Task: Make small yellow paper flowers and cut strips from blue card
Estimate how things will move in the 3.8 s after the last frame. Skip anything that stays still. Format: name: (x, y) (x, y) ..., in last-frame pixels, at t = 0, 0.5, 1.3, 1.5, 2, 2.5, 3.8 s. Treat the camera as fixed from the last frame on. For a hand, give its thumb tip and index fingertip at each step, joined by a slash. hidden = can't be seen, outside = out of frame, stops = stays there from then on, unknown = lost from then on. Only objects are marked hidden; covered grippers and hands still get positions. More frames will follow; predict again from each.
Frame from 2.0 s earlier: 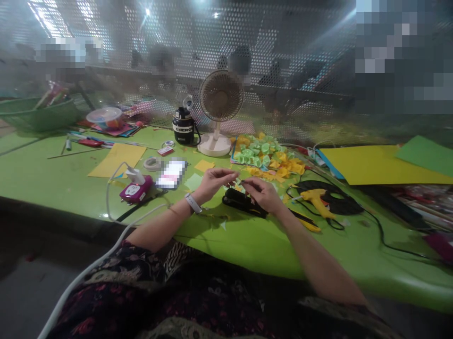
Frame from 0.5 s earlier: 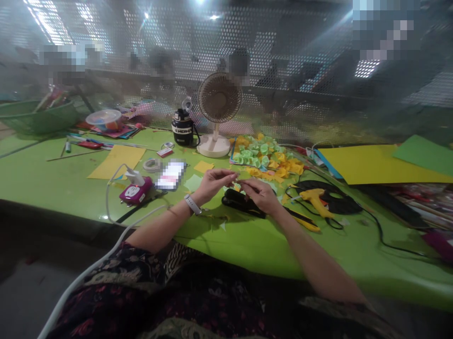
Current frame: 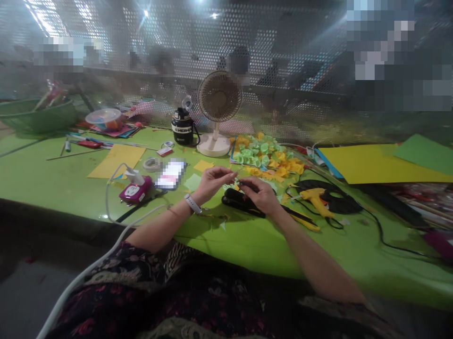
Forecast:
blue-handled scissors: (244, 184) (244, 183) (244, 182) (244, 182) (246, 183) (258, 181) (259, 179)
small light green paper piece: (236, 179) (237, 180) (237, 180) (237, 180) (235, 176) (236, 178) (217, 164)
left hand: (237, 175)/(233, 175) (237, 177)/(233, 176) (239, 179)/(235, 177) (238, 178)/(234, 178) (236, 173)/(232, 174) (237, 177)/(233, 177) (219, 164)/(221, 163)
right hand: (238, 186)/(237, 183) (241, 183)/(239, 182) (241, 184)/(237, 181) (243, 184)/(236, 183) (243, 182)/(236, 185) (246, 180)/(247, 181) (250, 177)/(248, 177)

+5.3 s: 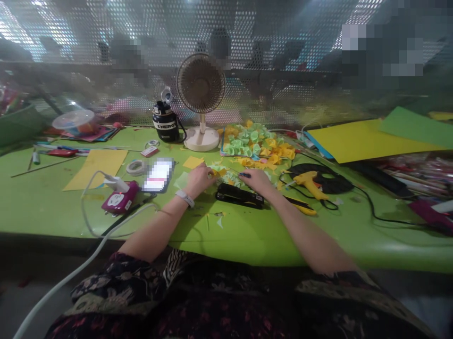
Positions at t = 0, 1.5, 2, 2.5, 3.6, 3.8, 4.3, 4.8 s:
blue-handled scissors: (244, 175) (258, 179) (258, 179) (258, 179) hidden hidden hidden hidden
yellow hot glue gun: (309, 183) (309, 183) (308, 181) (310, 180) (254, 166) (249, 169) (238, 174) (238, 174)
yellow paper flower: (221, 172) (221, 167) (217, 157) (215, 164) (215, 157) (218, 157) stops
left hand: (215, 177)/(213, 178) (214, 172)/(213, 171) (212, 164)/(211, 163) (210, 166)/(212, 163) (217, 160)/(214, 162) (217, 161)/(216, 161) (223, 164)/(220, 163) (222, 164)/(220, 164)
right hand: (239, 176)/(238, 177) (267, 161)/(264, 155) (303, 185)/(311, 180) (306, 184)/(317, 184) (247, 180)/(255, 170) (243, 181)/(245, 175) (231, 186)/(245, 183) (231, 185)/(246, 183)

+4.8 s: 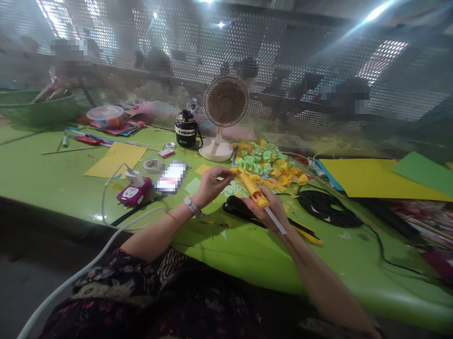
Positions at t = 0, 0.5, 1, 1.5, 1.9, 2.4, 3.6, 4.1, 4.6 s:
yellow hot glue gun: (254, 189) (254, 189) (254, 189) (254, 189) (254, 189) (254, 190) (265, 191) (308, 198) (314, 212)
left hand: (235, 177)/(232, 176) (235, 177)/(233, 176) (236, 177)/(233, 176) (236, 177)/(233, 177) (236, 177)/(234, 177) (236, 177)/(234, 178) (234, 171)/(228, 173) (229, 171)/(223, 172) (227, 172)/(222, 172)
right hand: (242, 199)/(256, 199) (242, 198)/(256, 199) (242, 197)/(257, 200) (242, 197)/(258, 200) (242, 197)/(259, 200) (242, 197)/(259, 201) (252, 198)/(264, 196) (298, 206)/(308, 201) (303, 196)/(306, 194)

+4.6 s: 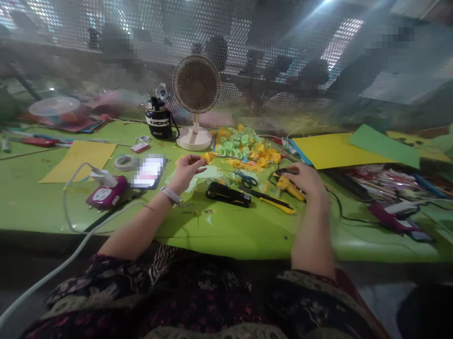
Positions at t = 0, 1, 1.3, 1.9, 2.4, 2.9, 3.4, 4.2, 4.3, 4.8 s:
yellow paper flower: (209, 157) (208, 161) (213, 161) (221, 161) (218, 161) (218, 163) (219, 163) (220, 165) stops
small light green paper piece: hidden hidden (229, 164) (219, 167) (219, 167) (218, 169) (217, 170) (218, 173) stops
left hand: (207, 159)/(201, 160) (205, 163)/(201, 160) (208, 167)/(208, 165) (221, 171)/(221, 169) (218, 170)/(218, 169) (218, 173)/(220, 173) (217, 174)/(220, 174) (218, 175)/(221, 174) (218, 173)/(220, 172) (220, 176)/(225, 170)
right hand: (279, 173)/(281, 171) (229, 174)/(228, 175) (226, 165)/(230, 165) (218, 166)/(221, 166) (217, 169)/(220, 165) (219, 171)/(217, 168) (220, 172)/(217, 170) (221, 172)/(221, 174) (222, 171)/(222, 173) (228, 164)/(227, 168)

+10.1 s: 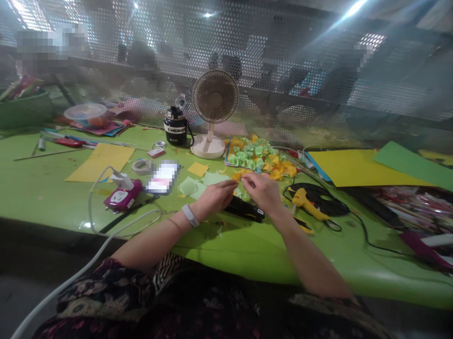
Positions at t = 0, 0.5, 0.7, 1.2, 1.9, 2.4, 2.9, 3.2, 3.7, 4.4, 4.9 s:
small light green paper piece: hidden hidden hidden hidden hidden hidden hidden hidden (227, 190) (235, 179) (235, 178)
left hand: (231, 193)/(240, 186) (232, 193)/(240, 186) (232, 193)/(240, 186) (232, 193)/(240, 186) (232, 193)/(240, 187) (232, 193)/(240, 188) (233, 193)/(240, 188) (233, 193)/(240, 187) (233, 189)/(240, 184) (235, 181)/(233, 178) (234, 180)/(231, 179)

